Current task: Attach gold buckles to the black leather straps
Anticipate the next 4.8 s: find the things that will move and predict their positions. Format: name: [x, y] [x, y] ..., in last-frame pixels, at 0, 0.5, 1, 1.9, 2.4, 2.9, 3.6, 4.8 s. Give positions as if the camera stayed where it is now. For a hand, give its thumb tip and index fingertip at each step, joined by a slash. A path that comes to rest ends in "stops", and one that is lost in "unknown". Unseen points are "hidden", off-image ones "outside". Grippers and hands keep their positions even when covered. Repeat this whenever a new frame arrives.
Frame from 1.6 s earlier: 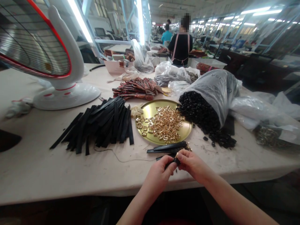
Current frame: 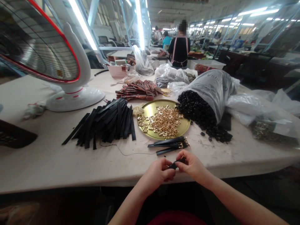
black leather strap with gold buckle: [174, 165] [175, 164] [175, 165] [172, 141] hidden hidden hidden hidden
black leather strap: hidden hidden hidden [123, 114] [158, 159] [183, 176] [178, 160] [174, 154]
small black keeper loop: hidden hidden hidden hidden hidden hidden [201, 133] [179, 146]
left hand: [174, 172]/[174, 168] [175, 168]/[178, 167] [175, 169]/[177, 167] [131, 119]/[129, 120] [170, 157]/[172, 159] [186, 161]/[189, 164] [181, 150]/[182, 152] [173, 150]/[168, 142]
right hand: [176, 163]/[178, 161] [176, 163]/[176, 161] [177, 164]/[175, 163] [179, 144]/[178, 136] [184, 146]/[182, 146] [197, 138]/[192, 137] [203, 134]/[200, 133] [176, 151]/[179, 139]

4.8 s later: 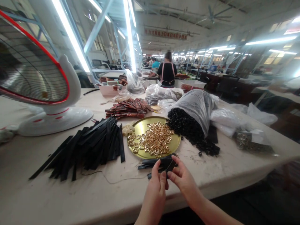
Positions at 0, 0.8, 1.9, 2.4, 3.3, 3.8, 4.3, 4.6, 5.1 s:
black leather strap: [166, 175] [151, 163] [159, 179] [159, 181] [157, 178] [161, 184] [166, 186] [166, 182] [162, 178]
gold buckle: hidden [167, 139] [168, 166] [168, 174] [162, 169] [164, 175] [169, 178] [170, 175] [165, 172]
left hand: [165, 171]/[160, 162] [154, 159]/[152, 165] [160, 179]/[162, 182] [162, 182]/[165, 186] [163, 174]/[163, 178] [167, 179]/[166, 182] [174, 181]/[171, 189] [173, 179]/[170, 185] [168, 174]/[167, 181]
right hand: [168, 172]/[171, 158] [167, 141]/[167, 143] [171, 169]/[169, 163] [171, 176]/[166, 170] [165, 166]/[167, 172] [168, 175]/[168, 177] [172, 176]/[174, 179] [171, 171]/[172, 177] [169, 175]/[169, 175]

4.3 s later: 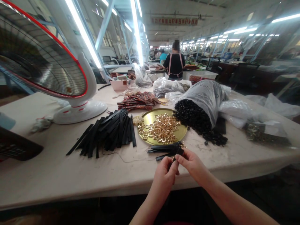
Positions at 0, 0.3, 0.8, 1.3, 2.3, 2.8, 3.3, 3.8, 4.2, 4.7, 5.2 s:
black leather strap: [171, 164] [171, 162] [168, 159] [172, 162] [166, 152] [166, 156] [168, 160] [168, 154] [170, 160] [173, 166] [172, 170]
gold buckle: [174, 159] [175, 157] [171, 154] hidden hidden hidden hidden hidden [171, 157] [179, 157] [181, 162]
small black keeper loop: hidden hidden hidden hidden [187, 127] [176, 148] [172, 159] hidden hidden hidden hidden
left hand: [178, 161]/[175, 168] [177, 159]/[175, 165] [173, 156]/[172, 162] [177, 162]/[174, 159] [172, 149]/[170, 154] [172, 153]/[172, 157] [173, 162]/[173, 167] [168, 156]/[165, 149] [171, 160]/[167, 160] [174, 172]/[171, 169] [177, 173]/[174, 169]
right hand: [176, 157]/[178, 160] [176, 154]/[177, 158] [174, 157]/[174, 157] [181, 158]/[175, 166] [187, 130]/[188, 130] [177, 148]/[177, 151] [174, 160]/[172, 157] [177, 147]/[170, 153] [172, 159]/[171, 159] [176, 159]/[182, 161] [175, 166]/[176, 164]

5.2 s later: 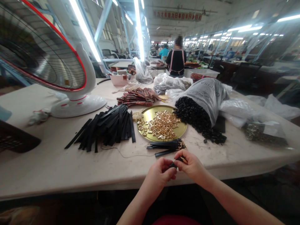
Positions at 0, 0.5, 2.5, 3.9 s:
bunch of buckled black straps: [166, 147] [166, 147] [158, 159] [27, 142]
left hand: [176, 169]/[174, 166] [171, 166]/[171, 165] [159, 157]/[159, 151] [111, 126]/[113, 119]
right hand: [174, 162]/[176, 161] [174, 161]/[171, 156] [184, 149]/[183, 143] [173, 144]/[172, 139]

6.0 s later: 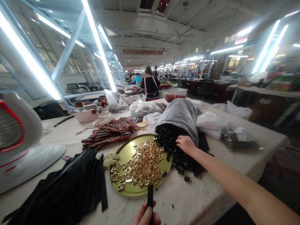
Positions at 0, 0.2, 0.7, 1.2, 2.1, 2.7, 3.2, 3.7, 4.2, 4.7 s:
black leather strap: hidden hidden hidden [151, 205] [157, 202] [158, 209] [158, 215] outside outside outside
small black keeper loop: hidden hidden hidden [168, 158] [168, 185] [167, 188] [167, 190] [174, 197] [176, 206] [174, 204]
right hand: [178, 144]/[177, 143] [180, 143]/[179, 143] [180, 142]/[178, 143] [168, 157]/[165, 156] [171, 190]/[172, 190] unknown

